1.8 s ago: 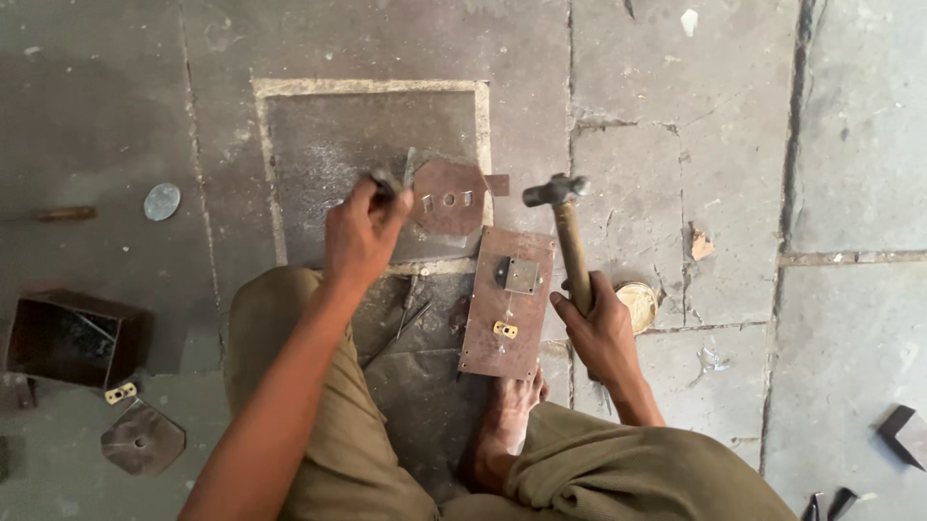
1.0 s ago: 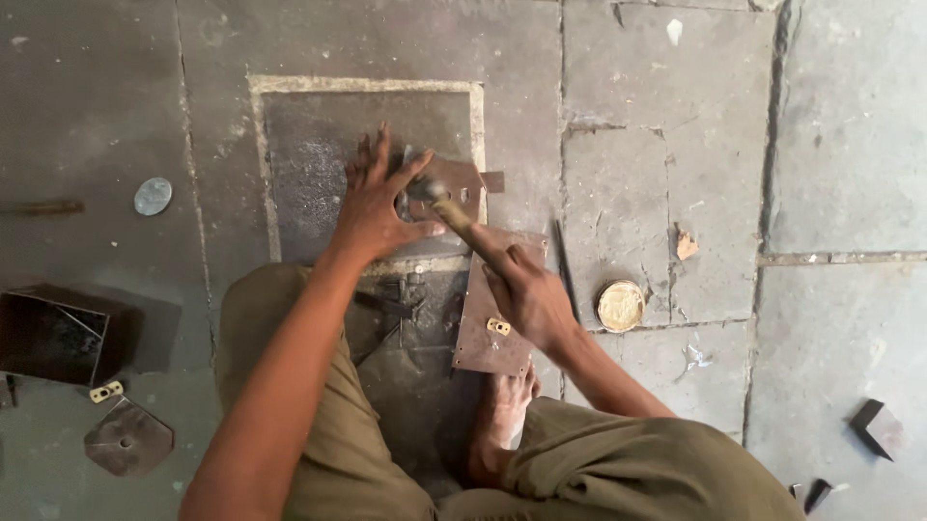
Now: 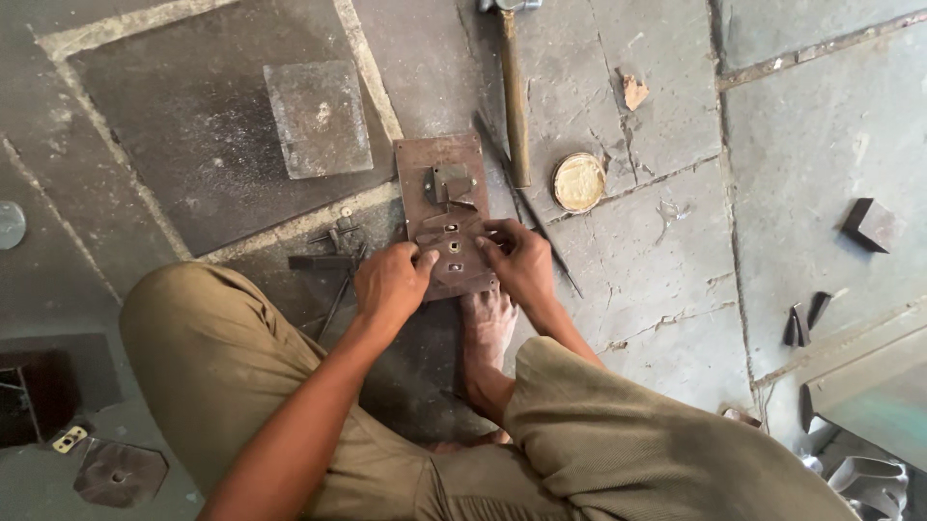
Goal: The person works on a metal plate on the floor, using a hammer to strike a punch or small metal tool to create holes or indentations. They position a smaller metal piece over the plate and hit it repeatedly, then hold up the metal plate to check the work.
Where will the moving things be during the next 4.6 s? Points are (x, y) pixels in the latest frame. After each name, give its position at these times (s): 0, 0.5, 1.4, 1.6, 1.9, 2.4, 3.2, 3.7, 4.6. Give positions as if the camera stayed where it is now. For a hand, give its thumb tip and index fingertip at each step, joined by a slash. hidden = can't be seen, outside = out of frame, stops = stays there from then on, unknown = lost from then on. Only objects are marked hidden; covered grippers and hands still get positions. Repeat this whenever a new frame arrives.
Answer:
ball-peen hammer with wooden handle: (514, 84) (514, 84) (514, 84) (514, 84) (514, 84) (451, 76) (381, 110) (520, 155) (520, 155)
octagonal metal plate with tab and slots: (453, 246) (451, 252) (449, 244) (455, 248) (410, 225) (278, 149) (269, 154) (459, 211) (448, 250)
left hand: (438, 251)/(416, 256) (433, 245)/(404, 252) (420, 242)/(402, 227) (423, 236)/(414, 232) (388, 213)/(405, 209) (267, 132)/(269, 123) (258, 136)/(251, 121) (464, 236)/(454, 196) (430, 244)/(396, 241)
right hand: (481, 239)/(488, 223) (479, 239)/(485, 240) (476, 215)/(486, 175) (471, 211)/(475, 169) (474, 154)/(485, 117) (466, 132)/(479, 97) (411, 157)/(404, 105) (492, 218)/(493, 188) (476, 234)/(490, 234)

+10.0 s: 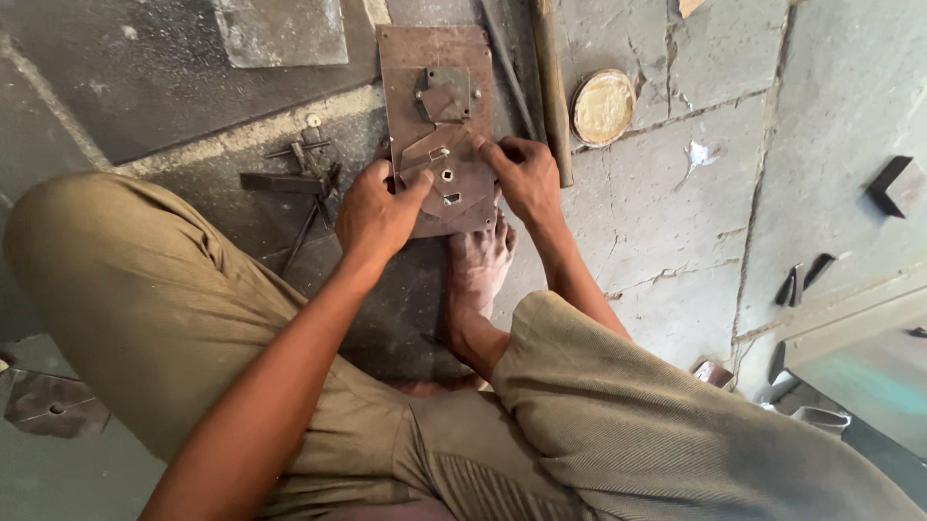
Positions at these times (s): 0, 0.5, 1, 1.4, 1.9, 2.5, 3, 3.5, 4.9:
octagonal metal plate with tab and slots: (448, 175) (447, 174) (446, 177) (442, 176) (484, 152) hidden hidden (396, 87) hidden
rectangular rusty metal plate: (439, 132) (439, 132) (439, 132) (433, 131) (489, 170) (452, 149) (435, 145) (552, 111) (445, 153)
small brass lock fitting: (448, 175) (447, 174) (446, 177) (442, 176) (443, 149) (445, 88) (428, 86) (393, 84) (440, 96)
left hand: (432, 180)/(399, 178) (433, 176)/(400, 179) (429, 161)/(387, 166) (392, 143)/(389, 172) (357, 103)/(379, 152) (400, 114)/(424, 111) (291, 74)/(375, 63) (350, 85)/(393, 78) (385, 88)/(423, 84)
right hand: (481, 141)/(492, 164) (478, 146)/(493, 167) (489, 165)/(489, 168) (514, 158)/(509, 129) (501, 169)/(497, 137) (487, 187)/(512, 122) (505, 194)/(564, 109) (587, 179)/(632, 102) (476, 197)/(517, 128)

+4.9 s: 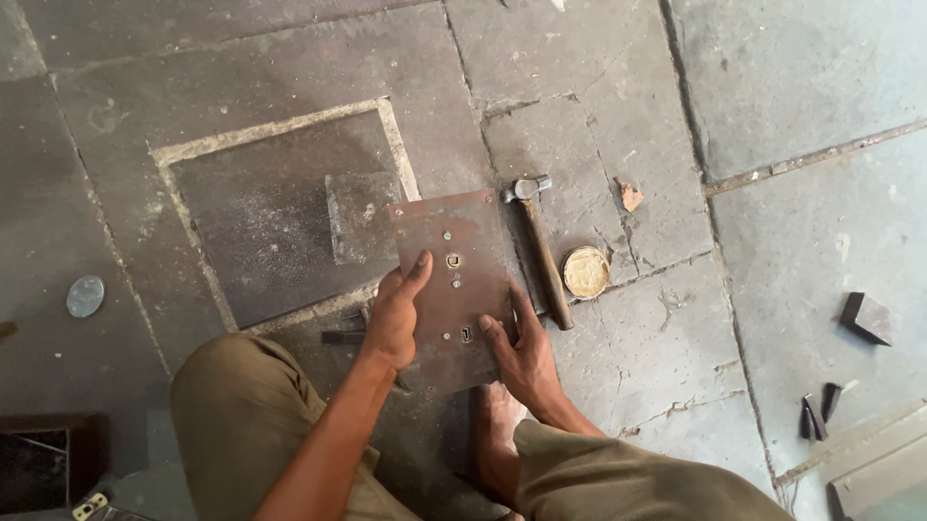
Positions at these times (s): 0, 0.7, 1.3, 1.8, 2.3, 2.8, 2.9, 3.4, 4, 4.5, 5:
rectangular rusty metal plate: (458, 291) (462, 298) (449, 303) (452, 303) (450, 299) (456, 308) (455, 307) (453, 304) (454, 308) stops
small brass lock fitting: (453, 260) (459, 272) (447, 279) (450, 279) (447, 277) (455, 288) stops
left hand: (421, 258)/(443, 256) (438, 276)/(452, 273) (419, 287)/(431, 270) (422, 291)/(437, 274) (423, 271)/(438, 272) (439, 284)/(451, 287) (437, 286)/(450, 288) (429, 270)/(447, 278) (426, 292)/(434, 271) (431, 292)/(437, 273) (432, 290)/(444, 274)
right hand: (481, 319)/(505, 275) (474, 311)/(470, 299) (467, 315)/(451, 305) (469, 314)/(457, 299) (472, 311)/(455, 298) (476, 321)/(455, 312) (476, 322)/(456, 309) (477, 311)/(450, 306) (477, 311)/(451, 316) stops

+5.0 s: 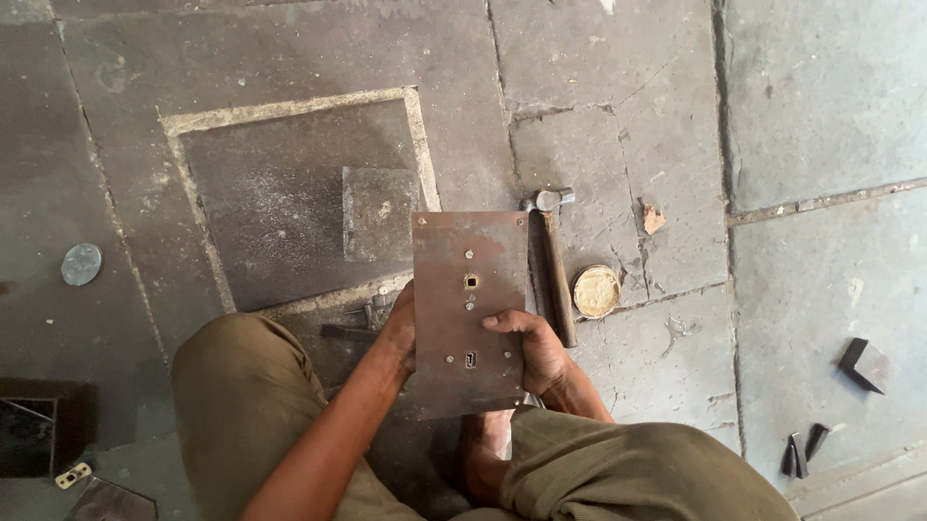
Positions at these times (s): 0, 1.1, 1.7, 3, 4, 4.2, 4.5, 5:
rectangular rusty metal plate: (469, 313) (458, 333) (465, 317) (466, 301) (464, 309) stops
small brass lock fitting: (471, 282) (449, 295) (463, 290) (468, 274) (466, 284) stops
left hand: (449, 290)/(461, 272) (450, 315)/(453, 305) (432, 296)/(449, 284) (453, 275)/(464, 277) (436, 280)/(451, 265) (436, 287)/(449, 268) (439, 292)/(453, 270) (442, 295)/(455, 280)

